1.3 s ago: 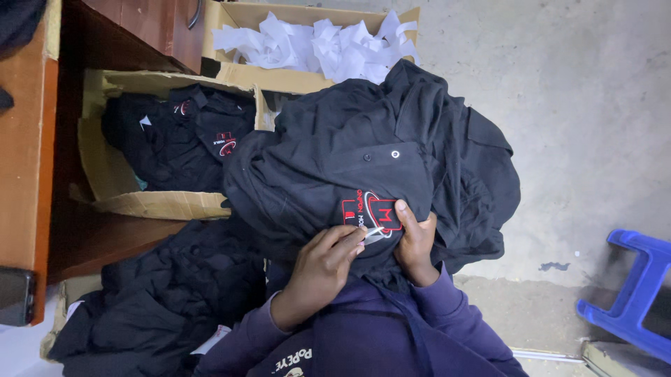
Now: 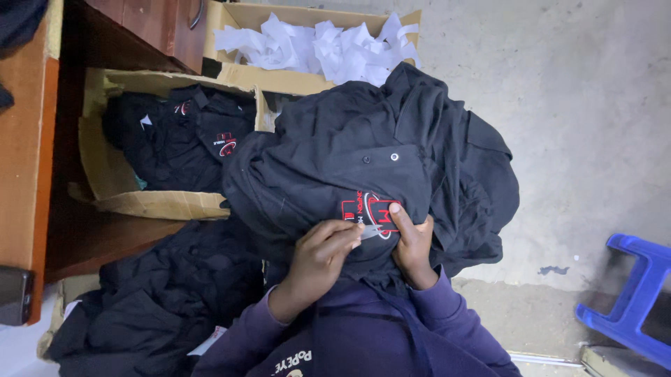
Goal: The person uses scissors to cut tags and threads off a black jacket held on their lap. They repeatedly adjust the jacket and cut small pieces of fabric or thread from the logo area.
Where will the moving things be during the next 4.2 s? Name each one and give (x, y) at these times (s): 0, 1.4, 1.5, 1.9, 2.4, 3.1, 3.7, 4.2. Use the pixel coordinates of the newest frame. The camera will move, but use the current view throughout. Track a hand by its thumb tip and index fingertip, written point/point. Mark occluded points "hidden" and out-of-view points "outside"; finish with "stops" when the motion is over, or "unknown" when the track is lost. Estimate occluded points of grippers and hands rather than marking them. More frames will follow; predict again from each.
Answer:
small thread snips: (369, 230) hidden hidden (251, 158) (171, 141) (218, 173) (291, 220) (364, 265)
black polo shirt with red logo: (341, 191) (386, 200) (409, 198) (344, 186) (326, 181) (326, 181) hidden hidden
black polo shirt with red logo: (218, 136) (218, 136) (218, 136) (218, 136) (208, 125) (337, 163) (354, 168) (349, 181)
left hand: (359, 246)/(366, 240) (294, 168)/(305, 151) (286, 170)/(296, 152) (257, 150)/(270, 145) (186, 131)/(194, 125) (356, 276)/(369, 267) (300, 219)/(300, 215) (372, 280)/(374, 268)
right hand: (396, 206)/(395, 211) (510, 228)/(517, 230) (513, 221)/(541, 227) (371, 199)/(376, 154) (349, 182)/(345, 161) (395, 211)/(390, 196) (439, 174)/(446, 154) (403, 237)/(411, 199)

